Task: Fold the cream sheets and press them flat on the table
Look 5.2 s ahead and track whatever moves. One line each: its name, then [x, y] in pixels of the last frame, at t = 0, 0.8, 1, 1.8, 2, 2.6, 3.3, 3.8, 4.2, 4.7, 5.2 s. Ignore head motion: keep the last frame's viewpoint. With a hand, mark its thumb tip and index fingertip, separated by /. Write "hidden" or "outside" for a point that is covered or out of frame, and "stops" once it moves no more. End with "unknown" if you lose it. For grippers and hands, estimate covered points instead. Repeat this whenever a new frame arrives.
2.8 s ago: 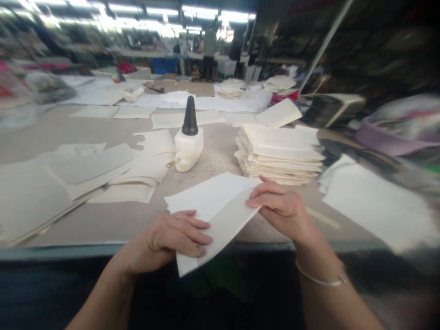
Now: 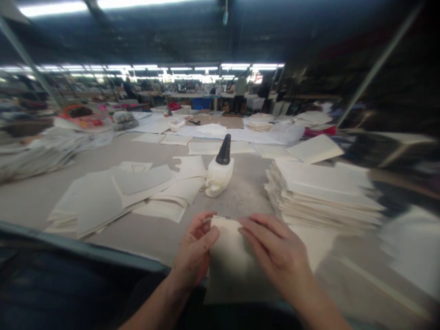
cream layered sheet: [244, 261] [249, 270] [250, 269] [278, 271] [264, 267] [254, 273] [257, 272] [255, 280] [256, 280] [259, 283] [259, 274]
left hand: [219, 230]/[215, 216] [218, 233]/[228, 234] [219, 226]/[226, 230] [208, 213]/[207, 216] [215, 216]/[215, 220] [221, 231]/[220, 237] [220, 229]/[224, 231] [230, 236]/[233, 239] [228, 235]/[231, 238] [235, 248]/[234, 244] [223, 237]/[218, 236]
right hand: [250, 232]/[238, 222] [255, 236]/[246, 237] [250, 233]/[245, 236] unknown

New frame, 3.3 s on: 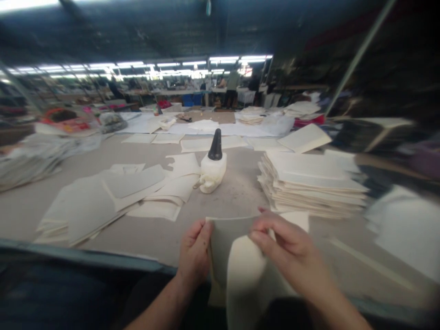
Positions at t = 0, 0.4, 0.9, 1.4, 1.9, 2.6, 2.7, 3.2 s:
cream layered sheet: [249, 261] [248, 269] [249, 270] [252, 272] [252, 263] [253, 265] [255, 259] [253, 257]
left hand: [213, 223]/[218, 225] [223, 230]/[226, 233] [221, 228]/[225, 232] [228, 241]/[228, 237] [216, 232]/[212, 231] [216, 221]/[215, 221] [220, 219]/[218, 221] [220, 221]/[216, 224]
right hand: [252, 230]/[255, 241] [240, 227]/[241, 234] [238, 229]/[240, 237] [238, 228]/[238, 233] [265, 227]/[260, 234] [273, 222]/[269, 223] [270, 220]/[268, 223] [256, 221]/[249, 212]

